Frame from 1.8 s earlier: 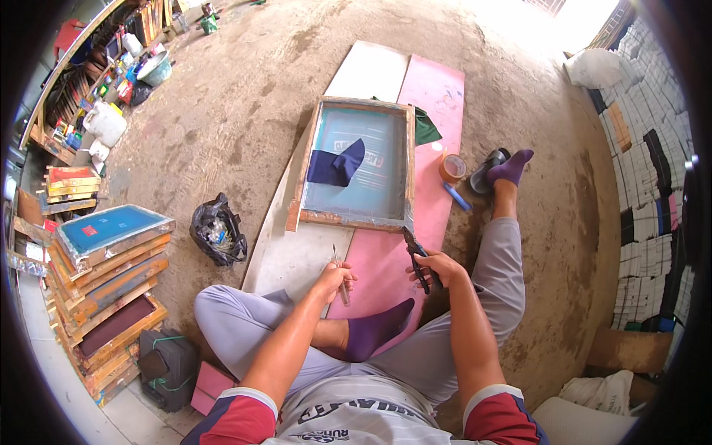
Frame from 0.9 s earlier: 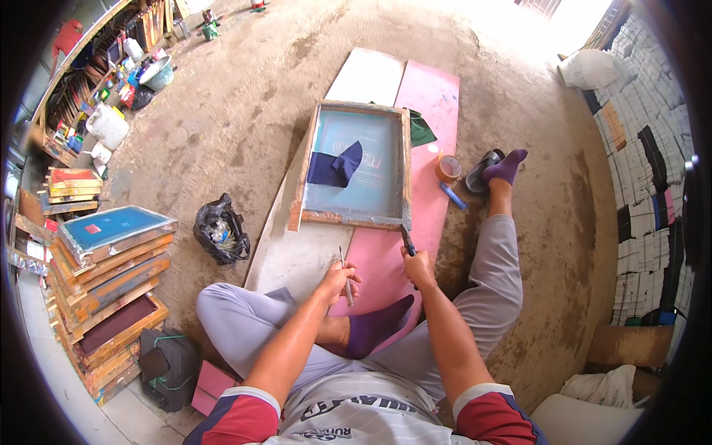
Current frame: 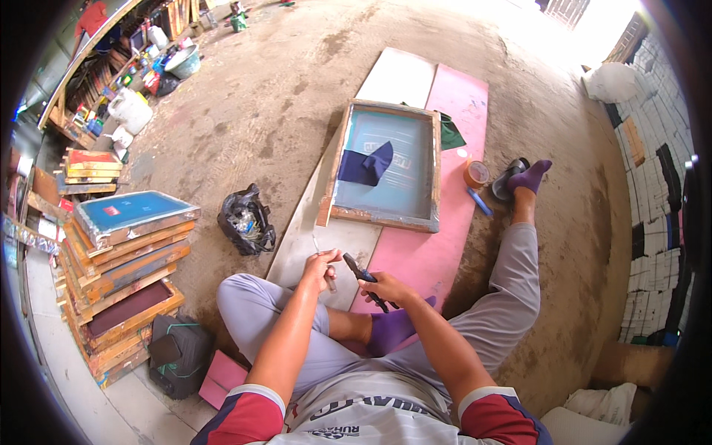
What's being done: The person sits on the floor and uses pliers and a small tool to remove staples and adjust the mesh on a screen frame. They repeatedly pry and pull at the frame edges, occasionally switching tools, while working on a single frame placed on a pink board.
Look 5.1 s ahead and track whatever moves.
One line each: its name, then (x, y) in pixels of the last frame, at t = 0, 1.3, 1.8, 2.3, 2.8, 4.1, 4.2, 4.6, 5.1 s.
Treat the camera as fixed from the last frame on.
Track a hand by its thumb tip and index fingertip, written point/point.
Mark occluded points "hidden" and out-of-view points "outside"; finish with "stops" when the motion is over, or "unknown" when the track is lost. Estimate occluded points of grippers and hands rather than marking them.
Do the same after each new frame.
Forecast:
black pliers with blue grips: (364, 278) (422, 255) (384, 266) (371, 270) (416, 251) (353, 276) (354, 275) (406, 255) (409, 248)
small screwdriver with clear and red handle: (323, 259) (348, 261) (350, 250) (317, 256) (327, 257) (324, 257) (322, 257) (313, 261) (325, 261)
left hand: (335, 250)/(337, 254) (357, 266)/(356, 260) (364, 244)/(364, 245) (328, 250)/(328, 254) (338, 253)/(338, 261) (336, 252)/(337, 255) (333, 251)/(335, 253) (325, 252)/(325, 263) (337, 256)/(338, 266)
right hand: (361, 281)/(364, 285) (413, 254)/(412, 262) (378, 271)/(375, 280) (367, 270)/(365, 276) (410, 246)/(406, 257) (348, 278)/(348, 286) (350, 277)/(351, 284) (400, 252)/(397, 258) (401, 244)/(399, 254)

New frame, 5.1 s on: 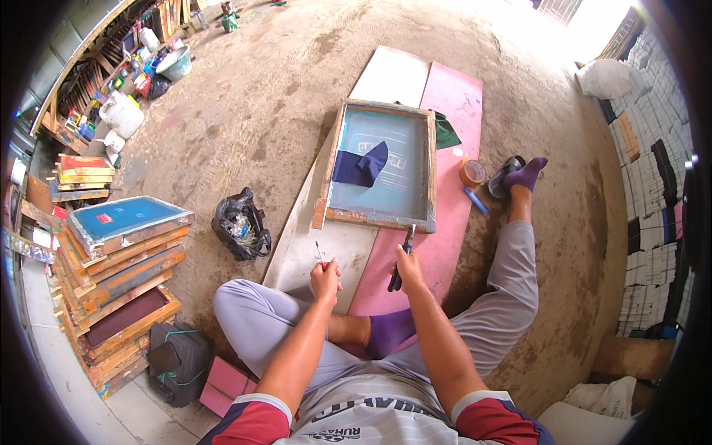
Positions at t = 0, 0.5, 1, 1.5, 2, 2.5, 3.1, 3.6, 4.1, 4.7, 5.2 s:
black pliers with blue grips: (406, 249) (407, 248) (401, 256) (365, 279) (361, 280) (359, 278) (402, 255) (395, 251) stops
small screwdriver with clear and red handle: (323, 264) (334, 266) (332, 263) (335, 254) (330, 258) (328, 258) (310, 266) (320, 263) stops
left hand: (335, 258)/(335, 269) (347, 262)/(345, 272) (345, 259)/(344, 264) (350, 250)/(351, 251) (343, 252)/(345, 254) (340, 252)/(341, 255) (321, 254)/(322, 266) (330, 255)/(332, 264) stops
right hand: (398, 245)/(396, 255) (397, 250)/(398, 253) (394, 258)/(389, 256) (360, 285)/(355, 283) (355, 286)/(351, 282) (354, 285)/(353, 283) (396, 253)/(393, 260) (386, 249)/(387, 254) stops

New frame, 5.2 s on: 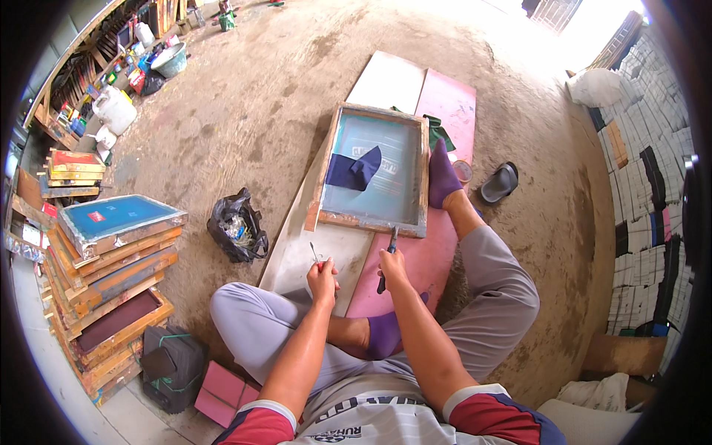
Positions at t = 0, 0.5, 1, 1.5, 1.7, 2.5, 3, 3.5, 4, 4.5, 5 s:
black pliers with blue grips: (390, 250) (393, 253) (395, 246) (363, 267) (348, 280) (388, 256) (386, 250) (385, 248) (387, 251) (349, 283) (369, 263)
small screwdriver with clear and red handle: (318, 265) (321, 264) (320, 263) (324, 259) (317, 265) (305, 270) (311, 269) (315, 265) (313, 266) (318, 264) (302, 270)
left hand: (330, 259)/(332, 267) (334, 258)/(334, 264) (333, 255)/(332, 261) (337, 252)/(339, 251) (330, 257)/(330, 257) (316, 260)/(317, 269) (322, 260)/(325, 266) (327, 260)/(328, 265) (325, 261)/(326, 265) (329, 256)/(332, 257) (311, 258)/(316, 267)
right hand: (381, 250)/(384, 255) (385, 258)/(385, 252) (387, 250)/(385, 245) (360, 276)/(352, 268) (344, 289)/(337, 282) (379, 255)/(379, 262) (376, 250)/(378, 257) (376, 252)/(377, 254) (379, 256)/(377, 248) (344, 295)/(344, 291) (363, 266)/(361, 267)

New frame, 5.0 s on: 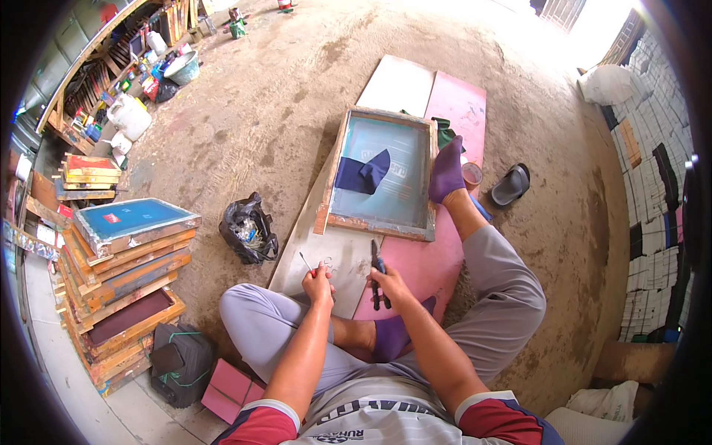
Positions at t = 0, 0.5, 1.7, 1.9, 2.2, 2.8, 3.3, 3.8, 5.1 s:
black pliers with blue grips: (377, 266) (391, 253) (398, 255) (401, 251) (404, 249) (406, 251) (398, 259) (409, 250) (409, 250)
small screwdriver with clear and red handle: (311, 273) (315, 271) (320, 268) (320, 269) (322, 268) (323, 269) (325, 268) (331, 266) (337, 267)
left hand: (321, 261)/(326, 270) (323, 261)/(330, 270) (330, 261)/(335, 267) (330, 261)/(335, 267) (331, 261)/(336, 267) (333, 263)/(337, 269) (337, 262)/(339, 264) (341, 258)/(347, 263) (348, 260)/(354, 266)
right hand: (371, 269)/(370, 271) (382, 254)/(383, 257) (388, 255)/(391, 262) (393, 257)/(399, 259) (399, 258)/(406, 255) (409, 258)/(412, 258) (397, 265)/(402, 264) (405, 261)/(411, 258) (410, 256)/(415, 255)

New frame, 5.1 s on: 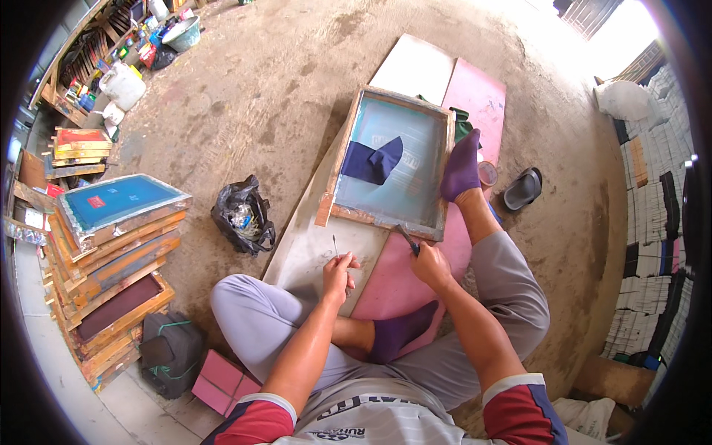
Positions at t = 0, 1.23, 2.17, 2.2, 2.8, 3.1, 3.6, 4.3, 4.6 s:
black pliers with blue grips: (414, 247) (345, 275) (401, 251) (402, 249) (404, 247) (393, 254) (362, 277) (392, 242) (397, 243)
small screwdriver with clear and red handle: (336, 259) (311, 256) (322, 262) (322, 260) (325, 260) (325, 258) (326, 262) (310, 262) (314, 261)
left hand: (349, 253)/(354, 259) (322, 253)/(324, 254) (336, 257)/(337, 259) (336, 256)/(337, 259) (339, 256)/(339, 258) (339, 254)/(340, 256) (335, 251)/(339, 256) (325, 252)/(324, 266) (327, 252)/(327, 264)
right hand: (414, 254)/(419, 252) (349, 289)/(347, 286) (400, 255)/(395, 258) (401, 254)/(396, 257) (397, 249)/(401, 262) (391, 261)/(400, 262) (358, 283)/(361, 290) (395, 241)/(388, 250) (394, 242)/(396, 259)

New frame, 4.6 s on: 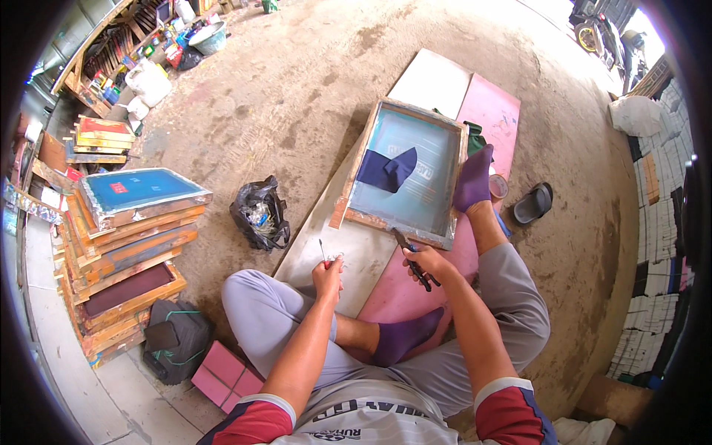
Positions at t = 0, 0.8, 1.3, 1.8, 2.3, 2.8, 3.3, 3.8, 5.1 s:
black pliers with blue grips: (408, 250) (384, 268) (377, 271) (400, 248) (401, 247) (405, 244) (369, 280) (391, 246) (365, 277)
left hand: (340, 255)/(339, 267) (351, 253)/(356, 259) (343, 257)/(339, 264) (344, 256)/(339, 267) (347, 258)/(343, 267) (346, 258)/(343, 266) (345, 258)/(347, 262) (337, 258)/(333, 264) (343, 255)/(347, 260)
right hand: (405, 249)/(406, 266) (381, 275)/(394, 275) (373, 276)/(377, 282) (400, 247)/(394, 255) (397, 252)/(404, 263) (407, 250)/(417, 247) (366, 289)/(379, 288) (390, 248)/(385, 252) (360, 287)/(373, 294)

